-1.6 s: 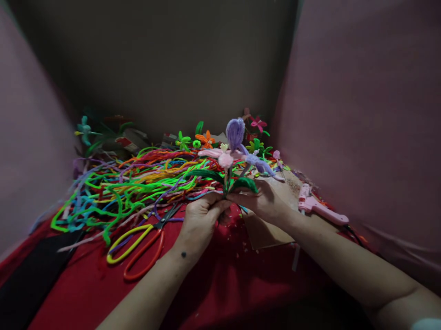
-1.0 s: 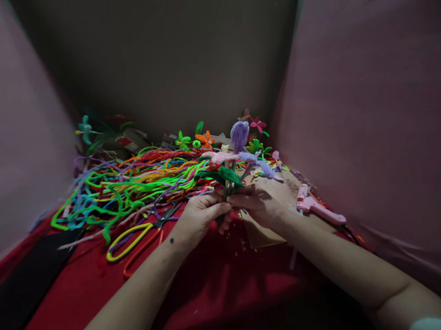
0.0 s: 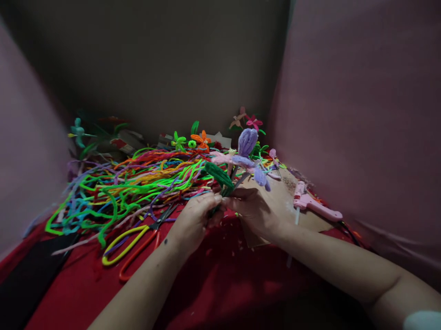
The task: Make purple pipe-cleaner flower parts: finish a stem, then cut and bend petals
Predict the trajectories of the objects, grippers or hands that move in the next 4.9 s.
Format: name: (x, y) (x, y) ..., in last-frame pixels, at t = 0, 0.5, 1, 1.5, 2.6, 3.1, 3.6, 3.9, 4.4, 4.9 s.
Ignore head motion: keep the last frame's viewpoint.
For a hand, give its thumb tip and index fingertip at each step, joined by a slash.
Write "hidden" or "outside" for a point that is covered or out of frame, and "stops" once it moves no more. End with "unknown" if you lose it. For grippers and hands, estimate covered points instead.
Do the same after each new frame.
purple and pink pipe-cleaner bouquet with green leaves: (235, 169) (241, 169) (245, 172) (245, 169) (237, 168) (245, 170) (249, 175) (246, 167) (244, 166) (242, 168)
left hand: (222, 197)/(221, 211) (228, 201)/(227, 209) (227, 201)/(222, 216) (229, 202)/(228, 224) (223, 199)/(220, 199) (230, 206)/(228, 201) (228, 205)/(231, 197) (220, 196)/(219, 190) (221, 196)/(220, 196) (213, 210)/(215, 194)
right hand: (222, 200)/(216, 198) (223, 209)/(217, 195) (225, 205)/(218, 191) (230, 198)/(223, 195) (225, 196)/(220, 198) unknown

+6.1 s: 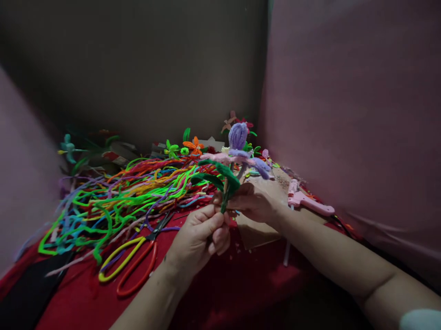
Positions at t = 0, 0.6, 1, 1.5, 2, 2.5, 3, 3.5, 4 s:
purple and pink pipe-cleaner bouquet with green leaves: (231, 169) (229, 169) (224, 171) (225, 169) (225, 171) (225, 174) (221, 173) (227, 172) (228, 172)
left hand: (227, 213)/(222, 226) (223, 207)/(223, 206) (213, 207)/(217, 209) (220, 202)/(221, 213) (221, 206)/(220, 219) (218, 215)/(221, 224) (224, 210)/(224, 217) (226, 217)/(227, 222) (214, 207)/(216, 218)
right hand: (227, 206)/(219, 204) (224, 194)/(221, 200) (217, 201)/(210, 202) (220, 200)/(214, 204) unknown

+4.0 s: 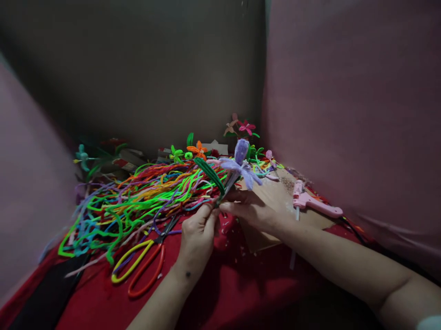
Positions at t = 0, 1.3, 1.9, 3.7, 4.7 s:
left hand: (218, 210)/(220, 221) (225, 210)/(227, 216) (225, 211)/(226, 217) (229, 217)/(231, 210) (225, 209)/(228, 218)

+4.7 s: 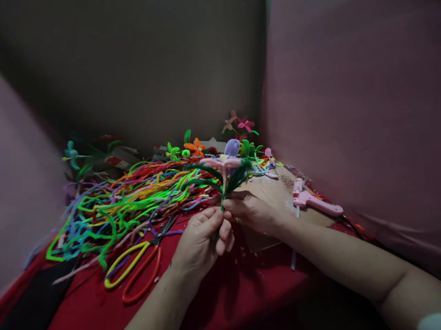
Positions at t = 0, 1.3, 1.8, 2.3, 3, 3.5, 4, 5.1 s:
purple and pink pipe-cleaner bouquet with green leaves: (225, 174) (239, 176) (228, 167) (232, 182) (236, 189) (240, 189) (242, 186) (242, 184)
scissors with yellow and red handles: (142, 258) (142, 258) (142, 258) (142, 258) (142, 258) (150, 254) (148, 277) (230, 244)
roll of clear yellowish tape: hidden hidden hidden (242, 209) (240, 215) (243, 213) (245, 210) (251, 209)
left hand: (225, 209)/(229, 218) (231, 214)/(233, 217) (225, 212)/(229, 225) (228, 206)/(227, 224) (215, 211)/(213, 208) (142, 267)/(145, 256) (163, 286)/(164, 277) (243, 248)/(236, 256)
right hand: (226, 205)/(218, 210) (226, 200)/(223, 214) (229, 212)/(222, 216) (233, 212)/(230, 216) (231, 220)/(232, 215) (235, 213)/(233, 218) (242, 212)/(235, 214) (242, 205)/(242, 216)

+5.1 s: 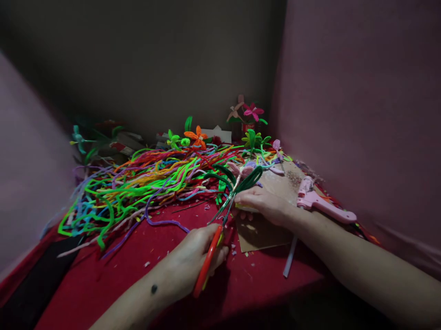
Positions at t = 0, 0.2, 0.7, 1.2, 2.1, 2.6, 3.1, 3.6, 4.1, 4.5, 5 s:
purple and pink pipe-cleaner bouquet with green leaves: (239, 179) (241, 178) (238, 178) (237, 179) (233, 167) (235, 171) (234, 171) (231, 170) (236, 174) (240, 173) (235, 177)
scissors with yellow and red handles: (214, 245) (216, 245) (178, 238) (147, 232) (132, 252) stops
right hand: (236, 202)/(235, 214) (239, 203)/(237, 214) (236, 202)/(228, 210) (237, 202)/(229, 210) (243, 191)/(233, 197) (246, 188)/(236, 194) (242, 190)/(232, 194) (242, 194)/(229, 199) (237, 197)/(226, 203) (243, 195)/(230, 199) (242, 199)/(229, 205)

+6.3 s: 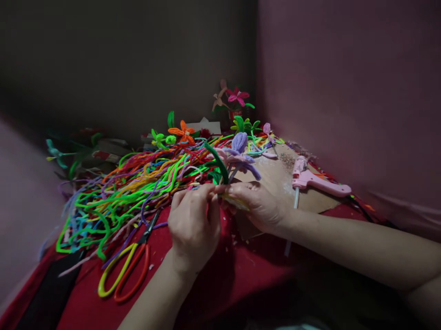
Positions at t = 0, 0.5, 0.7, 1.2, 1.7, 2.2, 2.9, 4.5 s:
purple and pink pipe-cleaner bouquet with green leaves: (230, 163) (233, 159) (233, 158) (225, 160) (254, 169) (254, 169) (254, 169) (254, 156)
roll of clear yellowish tape: (236, 201) (242, 194) (242, 193) (238, 201) (236, 205) (234, 208) (235, 208) hidden
left hand: (214, 200)/(218, 188) (231, 221)/(238, 203) (229, 226)/(240, 209) (213, 198)/(213, 198) (204, 199)/(208, 192) (215, 206)/(220, 205) (217, 218)/(227, 204) (225, 174)/(225, 179)
right hand: (227, 191)/(218, 197) (231, 182)/(221, 181) (234, 182)/(219, 180) (228, 190)/(215, 194) (225, 194)/(213, 198) (219, 202)/(217, 212) (221, 203)/(219, 212) unknown

